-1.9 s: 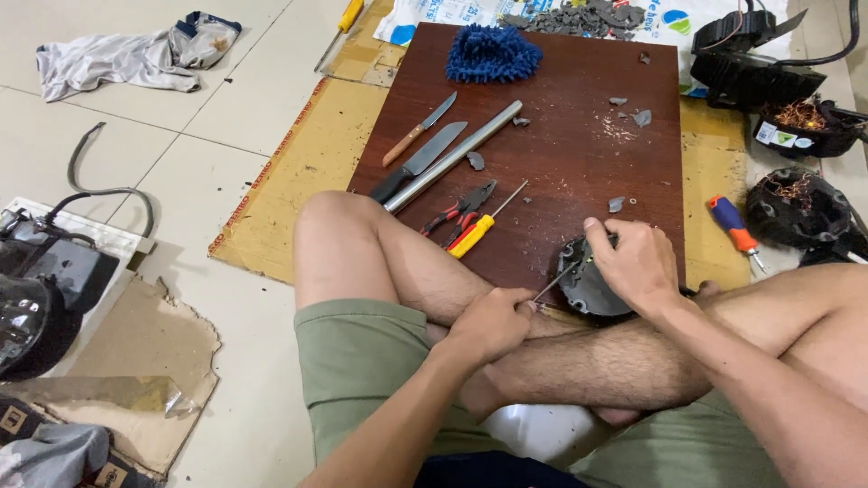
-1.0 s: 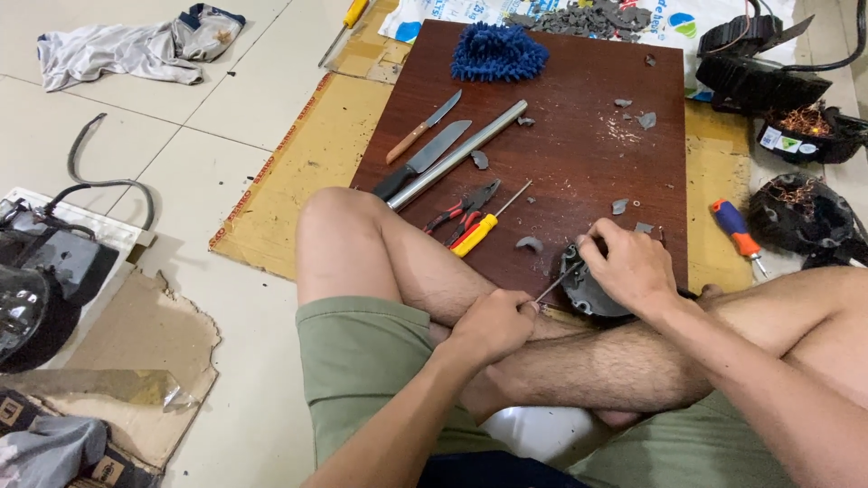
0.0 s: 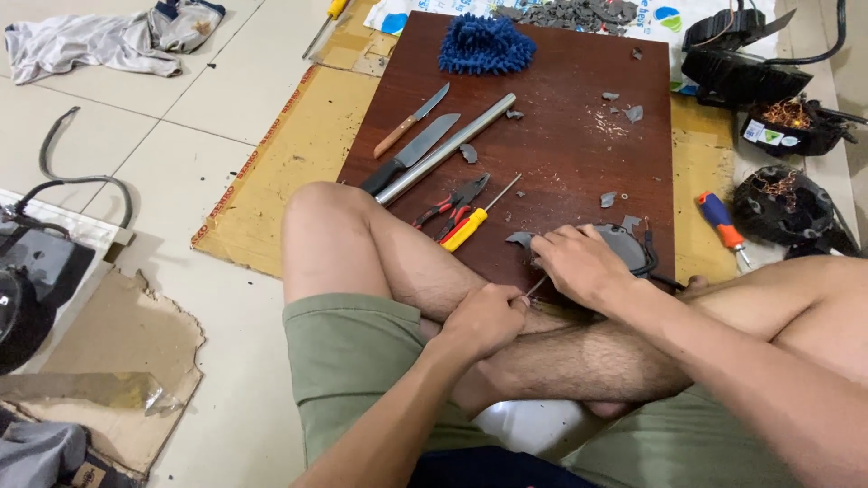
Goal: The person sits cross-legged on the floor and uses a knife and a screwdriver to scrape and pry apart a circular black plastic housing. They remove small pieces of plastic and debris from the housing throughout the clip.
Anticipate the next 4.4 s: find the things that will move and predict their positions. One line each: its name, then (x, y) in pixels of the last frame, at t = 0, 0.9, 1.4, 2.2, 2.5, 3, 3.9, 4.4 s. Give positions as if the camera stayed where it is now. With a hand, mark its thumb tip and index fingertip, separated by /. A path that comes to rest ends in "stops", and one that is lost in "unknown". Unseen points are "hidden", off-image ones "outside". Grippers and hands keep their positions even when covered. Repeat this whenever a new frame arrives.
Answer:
round black and gray motor housing: (610, 260) (596, 274) (596, 274) (595, 277) (593, 277) (591, 279) (598, 252) (602, 248)
curved gray plastic fragment: (518, 239) (507, 243) (544, 206) (588, 138) (597, 151) stops
left hand: (518, 304)/(525, 307) (519, 305)/(526, 307) (518, 308)/(527, 314) (513, 309)/(522, 315) (511, 311)/(521, 318) (512, 312)/(523, 316) (508, 318)/(524, 294) (517, 286)/(522, 294)
right hand: (541, 260)/(543, 254) (515, 259)/(518, 252) (523, 214)/(532, 213) (582, 254)/(603, 236) (582, 250)/(596, 239) (583, 269)/(593, 238) (591, 245)/(611, 218) (592, 239)/(614, 213)

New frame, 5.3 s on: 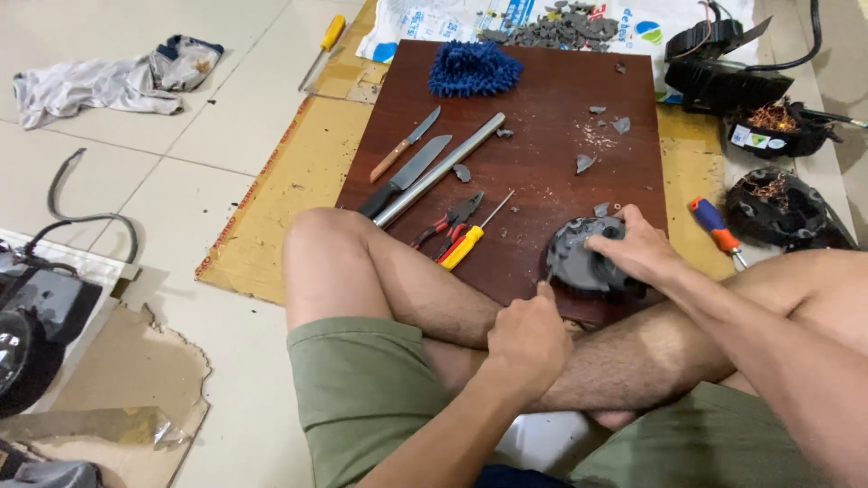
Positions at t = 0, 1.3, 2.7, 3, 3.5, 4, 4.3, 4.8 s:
round black and gray motor housing: (593, 258) (596, 269) (590, 276) (590, 271) (595, 264) (587, 280) stops
thin metal-shaft screwdriver: (547, 282) (522, 285) (521, 307) (537, 301) (536, 285) stops
left hand: (553, 327)/(535, 291) (512, 305)/(519, 284) (501, 318)/(518, 316) (519, 315)/(520, 315) (515, 299)/(522, 296) (516, 307)/(524, 304) (511, 312)/(513, 312) (523, 316)/(526, 318)
right hand: (586, 244)/(608, 224) (557, 295)/(558, 268) (571, 270)/(593, 241) (573, 259)/(597, 233) (577, 249)/(601, 221) (573, 262)/(594, 235) (573, 266)/(576, 248) (576, 262)/(576, 249)

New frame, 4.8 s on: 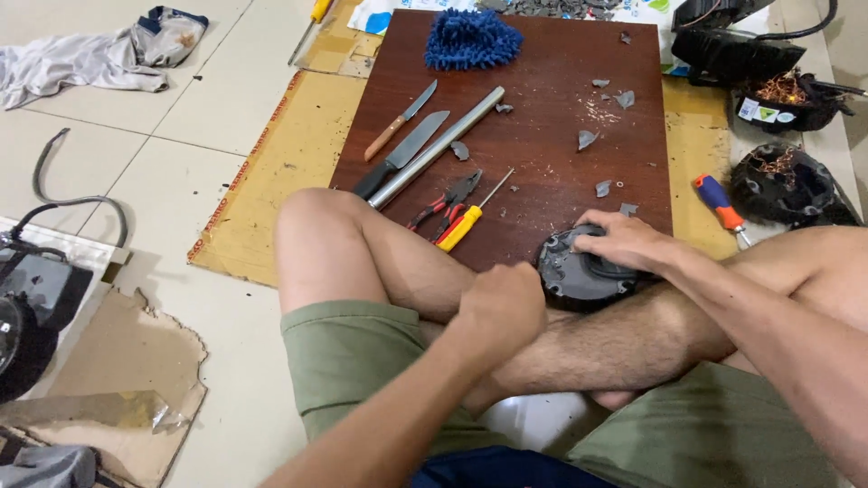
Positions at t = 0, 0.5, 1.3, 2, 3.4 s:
left hand: (519, 301)/(521, 303) (517, 317)/(529, 288) (508, 301)/(527, 280) (507, 291)/(501, 285) (505, 294)/(520, 282)
right hand: (571, 245)/(571, 233) (580, 231)/(578, 228) (586, 224)/(582, 231) (573, 237)/(566, 242) (583, 229)/(581, 244)

